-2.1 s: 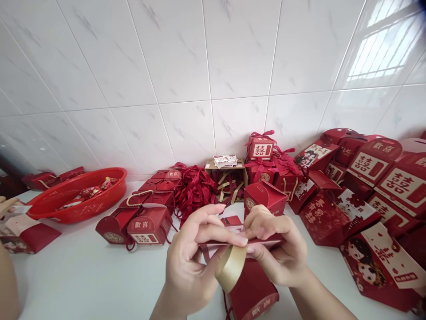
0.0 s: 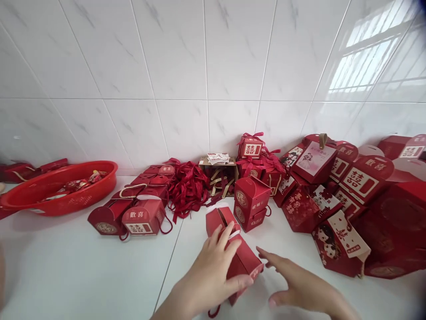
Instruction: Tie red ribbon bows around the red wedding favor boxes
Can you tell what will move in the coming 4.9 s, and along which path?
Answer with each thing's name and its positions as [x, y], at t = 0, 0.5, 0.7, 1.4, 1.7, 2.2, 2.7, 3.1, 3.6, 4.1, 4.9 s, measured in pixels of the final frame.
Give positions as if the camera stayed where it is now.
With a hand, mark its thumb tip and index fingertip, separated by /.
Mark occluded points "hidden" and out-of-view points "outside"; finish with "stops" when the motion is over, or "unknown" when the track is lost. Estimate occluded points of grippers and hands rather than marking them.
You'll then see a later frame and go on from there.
red favor box with cord handle: [241, 263] [196, 275] [189, 275] [168, 269] [169, 269] [174, 266] [179, 263] [184, 262] [186, 262] [185, 262] [194, 263]
red favor box with cord handle: [220, 224] [159, 248] [158, 244] [146, 246] stops
red satin ribbon: hidden hidden hidden hidden hidden [199, 206] [278, 242] [245, 271] [240, 275] stops
left hand: [250, 277]/[246, 245] [194, 273]/[187, 245] [181, 274]/[173, 252] [123, 284]/[115, 270] [83, 275]/[90, 255] unknown
right hand: [270, 305]/[256, 252] [212, 284]/[216, 275] [208, 279]/[214, 275] [199, 206]/[200, 202] [209, 197]/[211, 192] [201, 204]/[202, 206] [312, 215]/[312, 212] [218, 245]/[242, 246] [207, 244]/[224, 250] [212, 246]/[227, 255] [208, 251]/[217, 266]

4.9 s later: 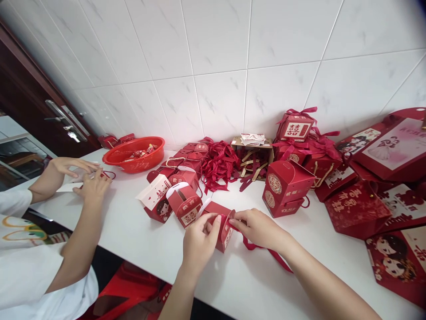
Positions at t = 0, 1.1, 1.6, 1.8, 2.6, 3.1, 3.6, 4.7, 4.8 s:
red favor box with cord handle: [218, 226] [224, 230] [230, 236] [230, 237] [235, 238] [243, 243] stops
red satin ribbon: [260, 246] [282, 271] [252, 255] [251, 255] [249, 259] [261, 265] [239, 239] [242, 227] [242, 226]
left hand: [219, 218]/[219, 223] [214, 213]/[209, 208] [221, 217]/[218, 217] [221, 217]/[218, 217] [223, 221]/[220, 220] [222, 225]/[226, 242] [202, 241]/[198, 247] [210, 221]/[201, 235] [213, 222]/[205, 235]
right hand: [232, 220]/[239, 234] outside [229, 218]/[225, 223] [228, 218]/[224, 224] [228, 220]/[222, 224] [236, 229]/[227, 231] [244, 223]/[237, 208] [280, 223]/[277, 223] [286, 218]/[278, 216]

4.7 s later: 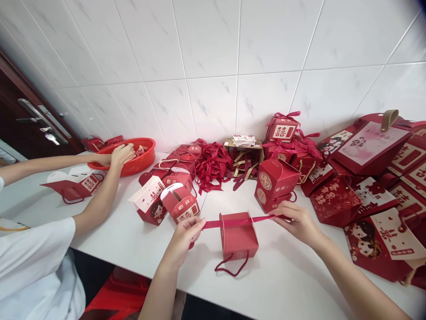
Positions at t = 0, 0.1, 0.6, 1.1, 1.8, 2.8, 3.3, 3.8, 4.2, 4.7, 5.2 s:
red satin ribbon: [237, 222] [237, 222] [237, 221] [237, 221] [237, 221] [244, 229] [238, 187] [241, 221] [238, 217] [240, 210] [234, 229]
left hand: [206, 218]/[198, 233] [209, 219]/[202, 232] [218, 240]/[222, 254] [201, 223]/[203, 222] [192, 207]/[193, 214] [225, 187]/[228, 182] [233, 196]/[230, 180] [237, 213]/[234, 186] [233, 201]/[232, 191] [230, 204]/[231, 183] [186, 246]/[191, 244]
right hand: [272, 216]/[269, 217] [277, 212]/[270, 210] [259, 236]/[265, 254] [265, 219]/[269, 222] [283, 206]/[288, 206] [271, 178]/[270, 180] [254, 189]/[251, 189] [257, 215]/[247, 221] [257, 214]/[245, 214] [263, 214]/[249, 217] [288, 233]/[293, 239]

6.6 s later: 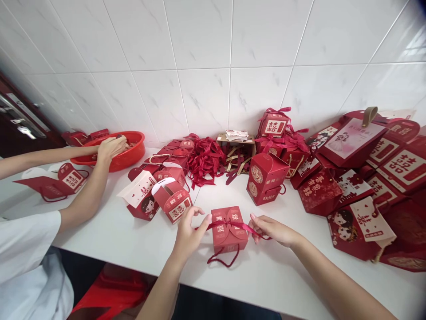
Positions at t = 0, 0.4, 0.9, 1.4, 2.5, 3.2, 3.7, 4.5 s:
red favor box with cord handle: [228, 229] [233, 231] [232, 230] [227, 232] [227, 232] [227, 232] [226, 232] [222, 243]
red satin ribbon: [228, 223] [241, 219] [233, 216] [227, 218] [227, 214] [224, 215] [222, 218] [220, 238]
left hand: [210, 216]/[205, 218] [243, 230]/[237, 222] [228, 217]/[229, 214] [215, 225]/[211, 235] [221, 219]/[224, 220] [219, 220]/[222, 220] [222, 224]/[222, 225] [212, 237]/[219, 233]
right hand: [249, 215]/[256, 238] [257, 214]/[258, 222] [232, 221]/[227, 220] [230, 216]/[228, 221] [228, 215]/[229, 218] [227, 220]/[223, 224] [222, 217]/[221, 227] [233, 231]/[225, 231]

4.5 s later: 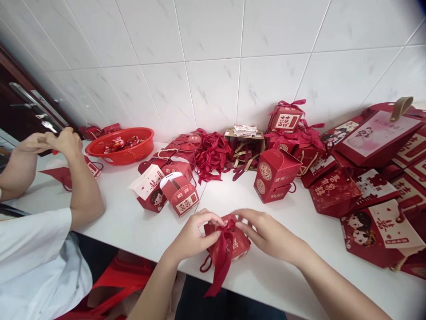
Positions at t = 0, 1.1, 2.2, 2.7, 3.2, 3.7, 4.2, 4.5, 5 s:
left hand: [217, 231]/[224, 228] [216, 235]/[217, 233] [224, 231]/[211, 231] [224, 231]/[215, 235] [227, 232]/[214, 238] [227, 232]/[223, 232] [229, 237]/[224, 238] [228, 237]/[225, 233] [228, 235]/[223, 234]

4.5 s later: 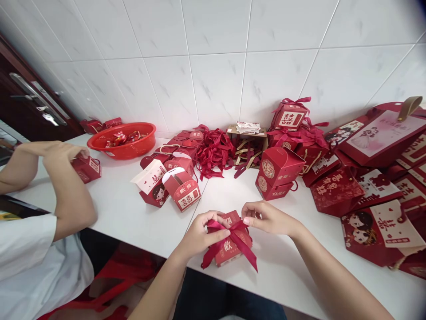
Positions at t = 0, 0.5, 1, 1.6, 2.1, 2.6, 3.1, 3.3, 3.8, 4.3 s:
red favor box with cord handle: [230, 239] [229, 241] [227, 241] [228, 249] [229, 250] [232, 247] [232, 250] [232, 250] [230, 251] [229, 251]
red satin ribbon: [232, 231] [233, 233] [233, 234] [227, 241] [222, 242] [230, 241] [236, 238] [236, 239] [229, 244] [223, 240]
left hand: [230, 232]/[227, 228] [230, 230]/[225, 229] [230, 234]/[225, 232] [222, 214]/[223, 228] [225, 212]/[228, 224] [213, 210]/[223, 211] [234, 237]/[232, 234] [233, 235]/[228, 238] [194, 215]/[196, 208] [191, 222]/[190, 218]
right hand: [240, 221]/[246, 224] [242, 233]/[252, 237] [245, 233]/[259, 230] [233, 235]/[233, 232] [230, 239]/[233, 245] [241, 217]/[239, 223] [261, 263]/[258, 269] [259, 276]/[256, 293] [258, 248]/[254, 248] [232, 240]/[229, 241]

